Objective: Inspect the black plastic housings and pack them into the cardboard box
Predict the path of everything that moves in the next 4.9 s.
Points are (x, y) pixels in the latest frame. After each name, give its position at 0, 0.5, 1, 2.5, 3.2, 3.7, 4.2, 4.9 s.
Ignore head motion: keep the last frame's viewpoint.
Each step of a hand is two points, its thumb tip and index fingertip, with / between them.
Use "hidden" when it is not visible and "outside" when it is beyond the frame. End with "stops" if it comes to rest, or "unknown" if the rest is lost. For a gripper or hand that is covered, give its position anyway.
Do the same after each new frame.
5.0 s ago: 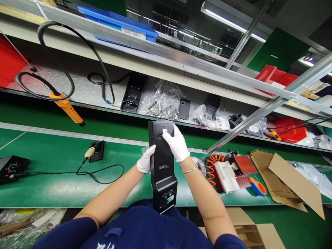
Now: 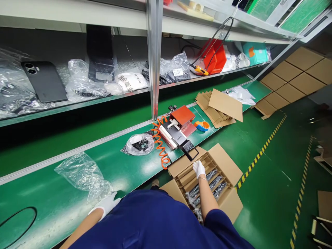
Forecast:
long black plastic housing: (180, 138) (180, 138) (189, 151) outside (17, 106) outside (51, 144) (79, 165)
right hand: (199, 161)/(194, 161) (198, 152)/(194, 153) (205, 164)/(206, 163) (36, 173)/(58, 147) (62, 161)/(88, 135) (13, 222)/(41, 166) (79, 191)/(86, 180) (48, 169)/(74, 167)

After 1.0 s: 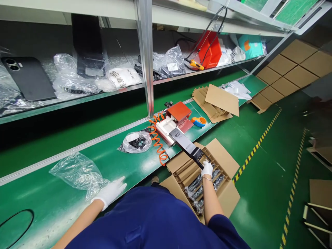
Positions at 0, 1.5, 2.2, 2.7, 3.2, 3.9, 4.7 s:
long black plastic housing: (187, 147) outside outside outside (40, 144) (72, 164) (74, 162)
left hand: (126, 183)/(125, 178) outside (25, 165)/(32, 136) unknown
right hand: (203, 159)/(203, 158) (24, 172)/(48, 146) (53, 159)/(79, 133) (2, 223)/(31, 166) (74, 190)/(81, 178) (38, 168)/(66, 166) (59, 155)/(67, 159)

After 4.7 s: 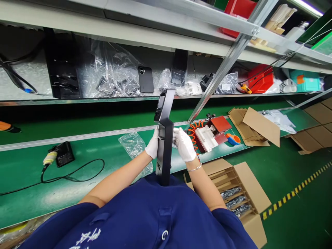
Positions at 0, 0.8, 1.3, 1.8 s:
long black plastic housing: (165, 136) (168, 142) (186, 139) (183, 145)
left hand: (158, 127)/(170, 132) (164, 144)/(156, 143) (141, 131)/(141, 124) (124, 122)/(140, 122)
right hand: (176, 128)/(167, 132) (198, 148)/(200, 130) (227, 149)/(235, 147) unknown

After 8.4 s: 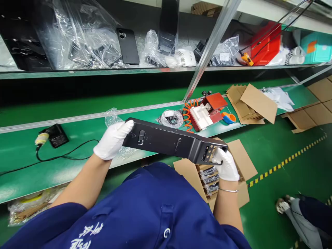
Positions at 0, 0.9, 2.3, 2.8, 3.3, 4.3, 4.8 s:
long black plastic housing: (175, 144) (141, 140) (167, 164) (165, 162) (159, 152) (143, 137) (137, 136)
clear plastic sleeve bag: (115, 126) (115, 126) (120, 140) (126, 141) (141, 140) (143, 135) (140, 138)
right hand: (216, 148)/(219, 155) (179, 151)/(178, 148) (189, 169)/(188, 162) (189, 166)/(188, 160) (179, 160)/(179, 153) unknown

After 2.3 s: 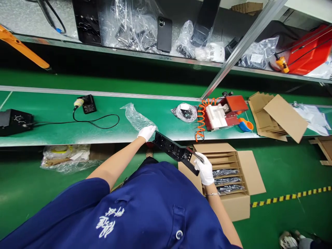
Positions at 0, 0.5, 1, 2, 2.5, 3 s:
long black plastic housing: (174, 150) (173, 149) (170, 137) (158, 120) (153, 119) (165, 113)
clear plastic sleeve bag: (137, 119) (142, 122) (155, 123) (158, 120) (154, 123) (162, 117)
left hand: (157, 129)/(154, 132) (157, 134)/(156, 136) (172, 141)/(169, 145) (171, 141)/(168, 143) (154, 118)/(155, 122) (168, 115)/(165, 118)
right hand: (196, 159)/(195, 153) (196, 157)/(196, 152) (186, 149)/(188, 144) unknown

